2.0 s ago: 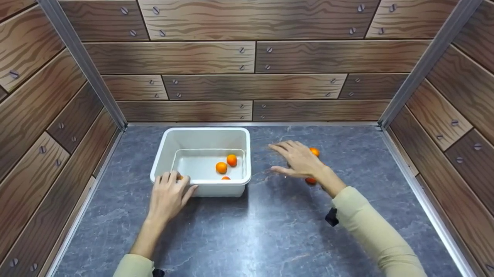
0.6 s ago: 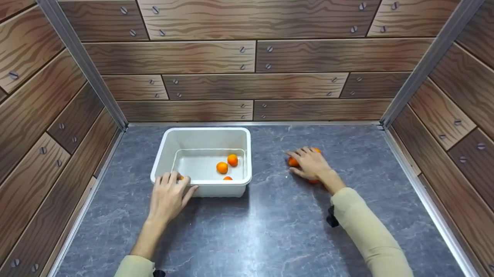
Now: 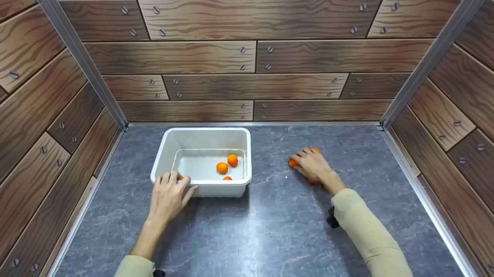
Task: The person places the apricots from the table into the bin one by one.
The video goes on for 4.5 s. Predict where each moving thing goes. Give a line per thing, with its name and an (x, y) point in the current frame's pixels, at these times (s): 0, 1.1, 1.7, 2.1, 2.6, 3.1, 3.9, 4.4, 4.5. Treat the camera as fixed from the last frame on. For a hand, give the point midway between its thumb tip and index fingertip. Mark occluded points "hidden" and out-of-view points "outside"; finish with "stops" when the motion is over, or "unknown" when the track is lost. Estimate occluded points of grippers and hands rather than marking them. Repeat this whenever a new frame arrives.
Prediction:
orange apricot: (294, 162) (280, 155) (270, 149) (260, 145) (244, 150) (229, 159) (181, 165) stops
right hand: (296, 165) (284, 159) (275, 153) (265, 149) (250, 154) (235, 163) (237, 168) (251, 169) (254, 170)

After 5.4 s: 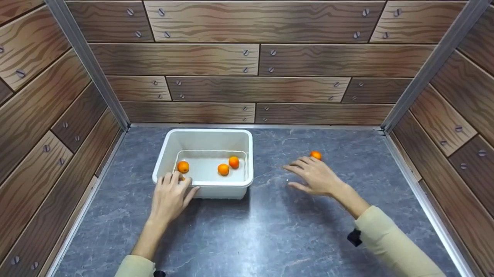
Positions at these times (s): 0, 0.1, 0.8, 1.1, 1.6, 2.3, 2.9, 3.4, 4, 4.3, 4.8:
reddish-orange apricot: (314, 181) (314, 181) (314, 181) (313, 181) (313, 180) (304, 178) (294, 169) (277, 161) (256, 161) (246, 159) (235, 165)
right hand: (292, 178) (297, 180) (313, 182) (315, 183) (315, 184) (307, 181) (297, 172) (281, 164) (260, 165) (252, 164) (240, 169)

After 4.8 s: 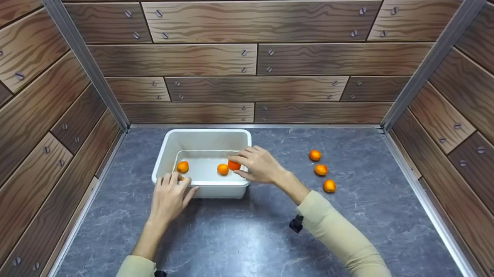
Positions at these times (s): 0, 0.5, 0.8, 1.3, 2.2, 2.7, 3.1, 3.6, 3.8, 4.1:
right hand: (239, 168) (240, 169) (243, 170) (258, 176) (293, 184) (314, 186) (328, 189) (332, 191) stops

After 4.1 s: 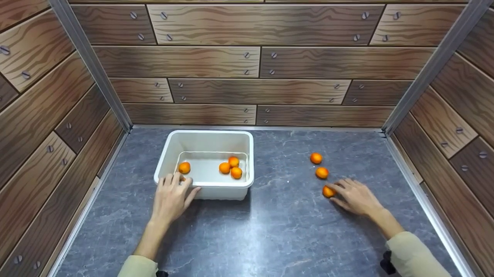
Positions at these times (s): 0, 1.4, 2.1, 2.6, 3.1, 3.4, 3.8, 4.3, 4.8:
yellow-orange apricot: (329, 191) (309, 188) (292, 179) (275, 170) (260, 163) (251, 161) (238, 162) (236, 164) (204, 165)
right hand: (333, 194) (313, 191) (296, 182) (279, 175) (265, 168) (257, 166) (244, 167) (241, 170) (249, 168)

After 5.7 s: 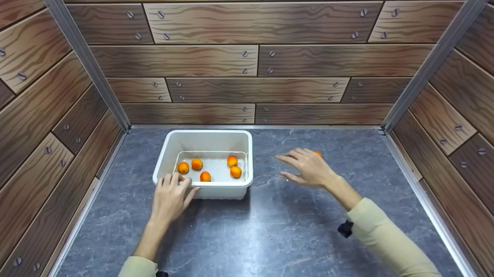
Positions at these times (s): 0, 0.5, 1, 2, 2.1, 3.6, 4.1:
orange apricot: (321, 171) (321, 171) (321, 171) (322, 170) (323, 171) (288, 163) (271, 157)
right hand: (285, 168) (303, 170) (314, 171) (322, 173) (323, 174) (291, 167) (274, 161)

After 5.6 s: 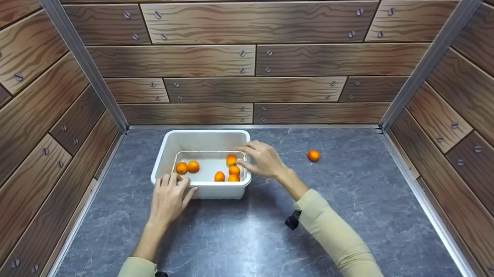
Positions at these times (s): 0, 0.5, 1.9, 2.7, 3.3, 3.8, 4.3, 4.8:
orange apricot: (313, 155) (313, 155) (313, 156) (312, 158) (301, 159) (291, 156) (278, 152) (261, 153)
right hand: (244, 159) (270, 153) (312, 158) (315, 162) (305, 162) (295, 161) (282, 157) (266, 157)

